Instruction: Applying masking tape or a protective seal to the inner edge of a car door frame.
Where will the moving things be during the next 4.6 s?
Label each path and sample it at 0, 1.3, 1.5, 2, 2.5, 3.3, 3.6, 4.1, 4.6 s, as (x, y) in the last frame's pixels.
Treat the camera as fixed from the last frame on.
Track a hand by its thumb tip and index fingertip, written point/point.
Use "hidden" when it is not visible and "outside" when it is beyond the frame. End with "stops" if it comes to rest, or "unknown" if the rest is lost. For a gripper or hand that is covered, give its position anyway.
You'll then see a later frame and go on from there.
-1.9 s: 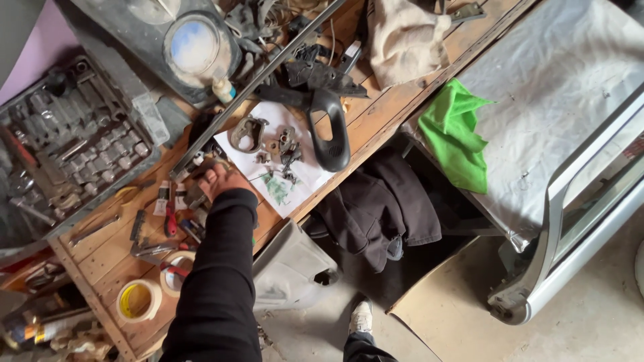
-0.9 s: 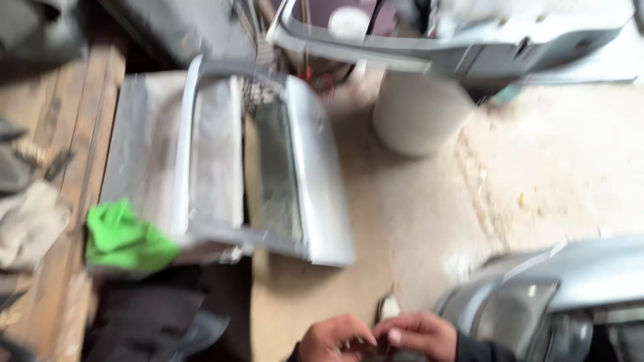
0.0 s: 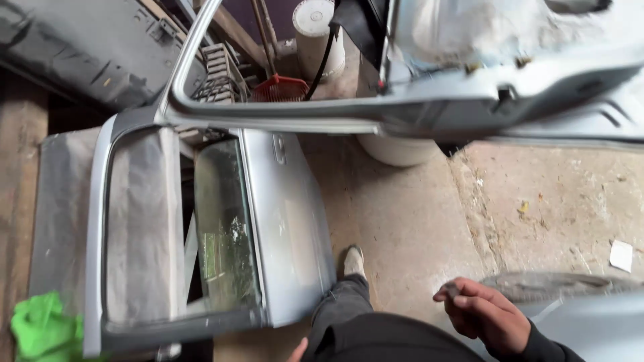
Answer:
small metal razor blade: (451, 292) (392, 172) (388, 170) (373, 165) (383, 170) (389, 166) (385, 164) (382, 164) (364, 166)
left hand: (316, 356)/(317, 340) (354, 161)/(358, 166) (353, 164)/(353, 168) (356, 165)/(359, 161) (348, 158)/(352, 162) (364, 139)/(365, 142) (362, 146)/(366, 144) (358, 152)/(365, 149) (353, 172)/(346, 172)
right hand: (463, 301)/(439, 303) (395, 175)/(396, 174) (390, 173)/(394, 171) (375, 171)/(381, 165) (384, 175)/(391, 171) (395, 165)/(390, 175) (390, 166)/(385, 173) (388, 166)/(385, 175) (372, 164)/(373, 174)

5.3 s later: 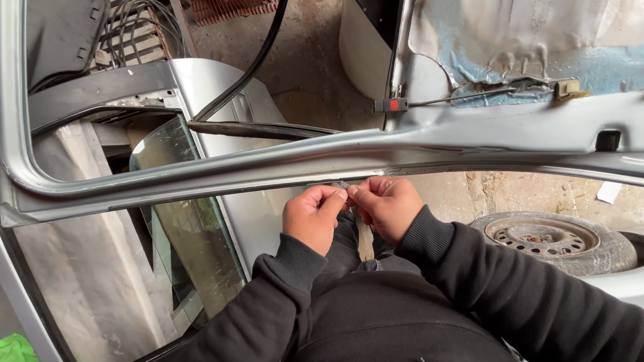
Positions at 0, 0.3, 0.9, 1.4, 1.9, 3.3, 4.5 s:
small metal razor blade: (342, 187) (346, 184) (350, 185) (353, 186) (359, 187) (366, 180) (386, 205)
left hand: (343, 194)/(349, 200) (346, 190)/(352, 197) (348, 191)/(355, 199) (353, 193)/(358, 199) (358, 195)/(362, 200) (345, 177)/(334, 176) (360, 177)/(357, 182)
right hand: (353, 189)/(353, 205) (357, 184)/(357, 202) (360, 184)/(360, 202) (364, 185)/(364, 202) (372, 188)/(372, 202) (375, 187)/(377, 196) (392, 211)/(392, 219)

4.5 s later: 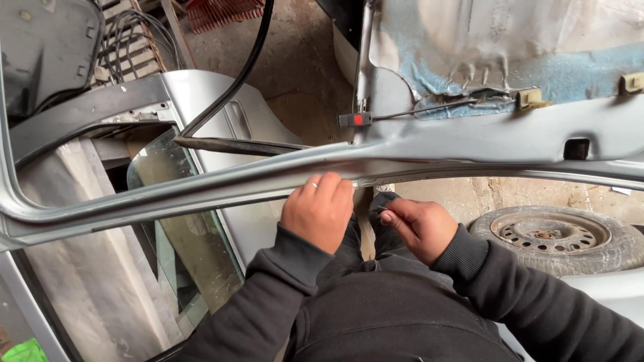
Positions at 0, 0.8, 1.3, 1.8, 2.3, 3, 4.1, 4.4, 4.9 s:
small metal razor blade: (380, 209) (384, 213) (386, 213) (390, 213) (388, 216) (391, 212) (401, 204) (375, 176) (377, 176)
thin black tape strip: hidden (302, 194) (311, 192) (258, 211) (155, 235) hidden hidden hidden hidden
left hand: (347, 184)/(345, 189) (348, 193)/(332, 185) (306, 187)/(302, 190) (227, 226)/(226, 227) (123, 259)/(125, 256) (329, 256)/(320, 257) (362, 178)/(358, 178) (372, 190)/(370, 183) (372, 189)/(372, 184)
right hand: (386, 215)/(387, 222) (390, 219)/(389, 225) (391, 220)/(392, 226) (396, 222)/(398, 229) (393, 224)/(395, 231) (398, 217)/(393, 223) (405, 210)/(398, 215) (379, 186)/(374, 194) (379, 185)/(375, 196)

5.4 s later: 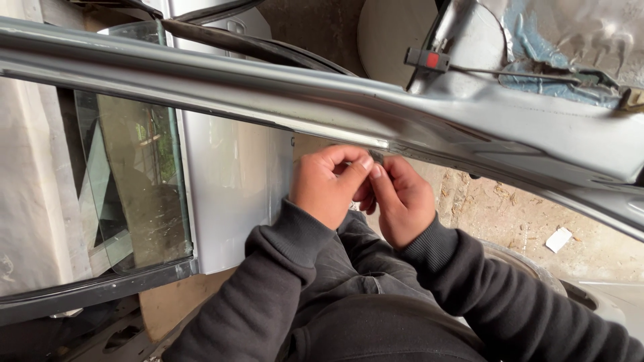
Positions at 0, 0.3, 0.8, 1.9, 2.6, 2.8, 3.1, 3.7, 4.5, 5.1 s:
small metal razor blade: (376, 158) (401, 162) (385, 153) (385, 155) (388, 158) (388, 153) (384, 150) (387, 155) (389, 155) (381, 151)
left hand: (373, 164)/(377, 162) (389, 155)/(386, 159) (369, 157)/(374, 157) (374, 166)/(376, 155) (374, 180)/(377, 158) (378, 181)/(378, 158) (372, 176)/(373, 155) (375, 181)/(379, 161) (378, 183)/(382, 160) (368, 179)/(372, 157)
right hand: (376, 169)/(366, 177) (400, 171)/(387, 176) (386, 164)/(375, 169) (384, 161)/(372, 168) (385, 164)/(374, 166) (387, 160)/(376, 162) (379, 156)/(369, 158) (381, 160)/(370, 165) (382, 161)/(373, 163) (370, 156)/(360, 161)

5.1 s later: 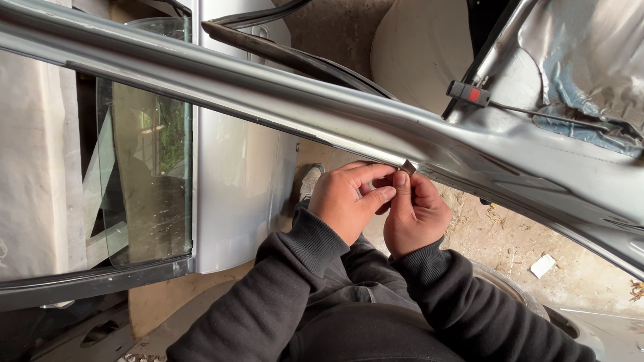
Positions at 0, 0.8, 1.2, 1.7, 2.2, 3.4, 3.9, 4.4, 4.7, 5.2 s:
small metal razor blade: (409, 168) (370, 157) (360, 160) (428, 190) (420, 171) (398, 171) (366, 186) (439, 237) (446, 246) (431, 251)
left hand: (393, 194)/(398, 173) (357, 183)/(362, 161) (348, 189)/(352, 164) (401, 171)/(397, 174) (396, 174)/(395, 173) (393, 189)/(390, 174) (371, 200)/(363, 183) (413, 185)/(406, 187) (341, 162)/(345, 165) (356, 162)/(348, 168)
right hand: (398, 172)/(386, 176) (364, 162)/(353, 168) (359, 169)/(348, 177) (424, 197)/(410, 193) (415, 181)/(402, 181) (392, 176)/(379, 181) (361, 192)/(350, 198) (434, 246)/(427, 243) (442, 256)/(434, 253) (429, 261)/(426, 256)

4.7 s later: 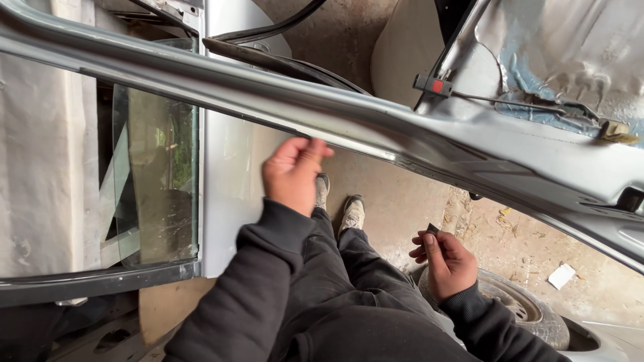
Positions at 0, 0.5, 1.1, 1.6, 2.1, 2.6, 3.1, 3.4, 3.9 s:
small metal razor blade: (433, 230) (417, 235) (370, 155) (345, 140) (343, 139) (330, 134) (309, 123) (295, 121) (277, 110)
left hand: (320, 144)/(324, 149) (335, 145)/(328, 151) (309, 154)/(318, 149) (332, 160)/(331, 150) (332, 159)/(331, 146) (319, 155)/(320, 144) (298, 149)/(297, 134) (288, 146)/(287, 132) (269, 137)/(270, 122)
right hand: (429, 240)/(422, 238) (415, 245)/(413, 241) (363, 163)/(356, 165) (342, 148)/(333, 153) (341, 145)/(331, 150) (329, 141)/(318, 149) (307, 133)/(298, 144) (293, 131)/(285, 141) (273, 119)/(265, 131)

